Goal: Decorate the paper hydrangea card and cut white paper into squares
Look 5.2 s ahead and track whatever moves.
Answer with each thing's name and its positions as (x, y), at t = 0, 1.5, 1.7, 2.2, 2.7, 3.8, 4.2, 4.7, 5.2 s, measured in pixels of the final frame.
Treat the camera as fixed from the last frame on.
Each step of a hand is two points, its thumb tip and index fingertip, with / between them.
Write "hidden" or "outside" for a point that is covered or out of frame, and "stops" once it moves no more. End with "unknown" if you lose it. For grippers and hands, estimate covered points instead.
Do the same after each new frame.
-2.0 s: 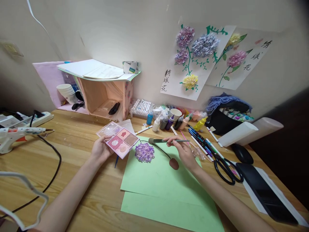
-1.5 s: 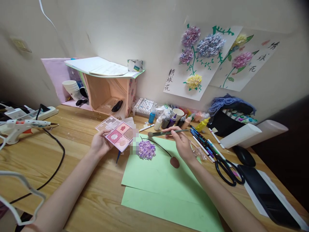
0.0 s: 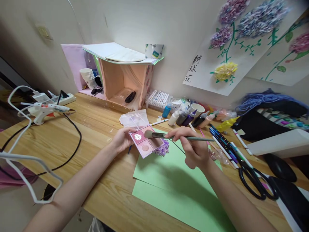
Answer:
pink blush palette with clear lid: (146, 141) (128, 122) (129, 122) (135, 128) (146, 143) (148, 142) (149, 143) (146, 140) (132, 124)
green-handled makeup brush: (176, 137) (178, 125) (175, 127) (196, 120) (179, 130) (182, 127) (182, 126) (179, 122) (177, 128)
left hand: (138, 131)/(146, 126) (120, 119)/(125, 113) (121, 119)/(127, 113) (128, 124)/(133, 118) (139, 132)/(145, 128) (141, 133)/(147, 128) (141, 133)/(148, 129) (138, 131)/(146, 125) (123, 121)/(128, 116)
right hand: (181, 137)/(174, 141) (181, 121)/(173, 124) (181, 120)/(173, 125) (207, 117)/(196, 121) (187, 125)/(177, 129) (188, 122)/(181, 127) (193, 118)/(183, 123) (196, 112)/(191, 116) (184, 120)/(180, 122)

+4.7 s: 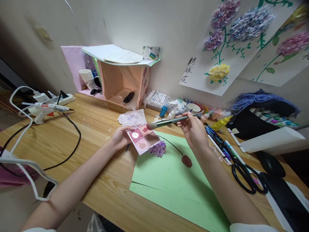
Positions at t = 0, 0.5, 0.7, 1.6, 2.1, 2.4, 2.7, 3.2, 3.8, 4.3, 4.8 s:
pink blush palette with clear lid: (143, 139) (130, 123) (131, 124) (127, 122) (132, 123) (134, 124) (132, 121) (126, 118) (123, 116) (103, 117) (101, 118)
green-handled makeup brush: (174, 121) (172, 126) (170, 130) (177, 132) (190, 119) (196, 115) (192, 114) (191, 114) (193, 113) (161, 117) (99, 120)
left hand: (136, 130)/(143, 124) (121, 120)/(126, 115) (121, 121)/(126, 116) (120, 120)/(122, 115) (124, 122)/(128, 116) (126, 124)/(128, 115) (125, 123)/(126, 114) (120, 121)/(121, 113) (110, 113)/(116, 109) (98, 119)/(91, 107) (95, 116)/(90, 112)
right hand: (189, 111)/(185, 115) (178, 118)/(174, 120) (175, 122)/(170, 125) (188, 116)/(183, 119) (204, 109)/(199, 106) (218, 106)/(212, 106) (214, 107)/(208, 107) (214, 106)/(207, 107) (217, 105)/(209, 107) (168, 118)/(162, 118) (99, 132)/(94, 133)

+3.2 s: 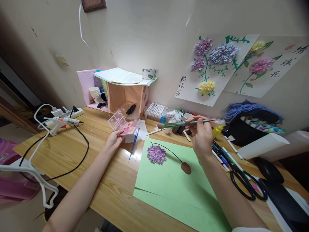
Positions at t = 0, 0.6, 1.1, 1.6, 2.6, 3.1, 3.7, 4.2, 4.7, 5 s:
pink blush palette with clear lid: (129, 128) (127, 126) (109, 128) (107, 129) stops
green-handled makeup brush: (185, 124) (186, 123) (159, 127) (107, 131) (115, 137) stops
green card with purple hydrangea: (177, 173) (177, 173) (177, 173) (177, 173) (177, 169) (184, 175) (177, 153) (195, 141) (181, 173) (180, 172)
clear plastic bag of brown clay: (204, 160) (204, 160) (204, 160) (204, 160) (205, 158) (217, 155) hidden hidden (214, 152) (214, 152)
left hand: (125, 131)/(125, 124) (116, 124)/(121, 121) (105, 130)/(99, 120) (103, 127)/(97, 124) (145, 143)/(144, 142) (155, 150)/(151, 150) (149, 132)/(145, 131) (157, 120)/(153, 119) (151, 140)/(150, 142) (147, 140)/(148, 138)
right hand: (200, 118)/(195, 118) (202, 117)/(197, 118) (164, 128)/(159, 128) (106, 141)/(102, 142) (209, 165)/(212, 156) (209, 155)/(217, 149) (216, 163)/(212, 163) (236, 160)/(235, 160) (221, 183)/(218, 186) (217, 173)/(216, 175)

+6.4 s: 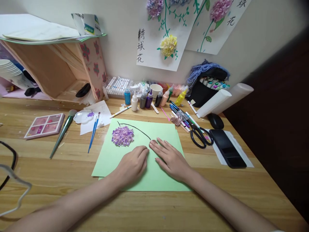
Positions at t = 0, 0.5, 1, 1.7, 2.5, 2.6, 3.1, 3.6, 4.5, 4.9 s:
left hand: (146, 158)/(151, 152) (151, 162)/(157, 145) (150, 164)/(154, 145) (147, 161)/(154, 147) (148, 161)/(152, 143) (147, 161)/(152, 142) (148, 165)/(156, 146) (148, 164)/(149, 139) stops
right hand: (157, 158)/(149, 145) (160, 155)/(154, 141) (162, 160)/(152, 148) (160, 158)/(152, 145) (159, 153)/(150, 142) (160, 154)/(150, 143) (160, 155)/(151, 142) (159, 156)/(149, 144) (152, 153)/(149, 137) (157, 149)/(152, 136)

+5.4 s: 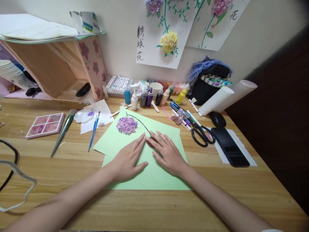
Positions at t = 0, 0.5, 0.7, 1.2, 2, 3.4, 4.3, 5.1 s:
right hand: (154, 151)/(146, 139) (153, 151)/(147, 139) (154, 152)/(146, 140) (154, 158)/(147, 141) (164, 153)/(154, 144) (165, 152)/(155, 143) (158, 165)/(149, 146) (182, 115)/(183, 117)

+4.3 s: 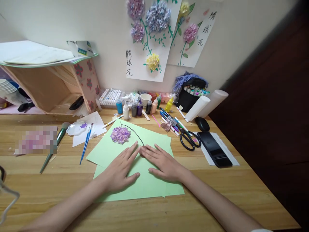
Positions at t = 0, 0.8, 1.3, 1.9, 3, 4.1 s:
clear plastic bag of brown clay: (166, 126) (163, 126) (163, 128) (162, 131) (163, 135) (164, 135)
left hand: (138, 173)/(141, 148) (143, 154)/(144, 137) (163, 129)/(161, 131) (164, 132)/(163, 134) (165, 136)/(165, 139) (165, 128)/(170, 137)
right hand: (149, 172)/(140, 154) (169, 122)/(171, 125) (174, 131)/(176, 131) (171, 133)/(174, 134) (169, 136)/(170, 138) (170, 144)/(165, 131)

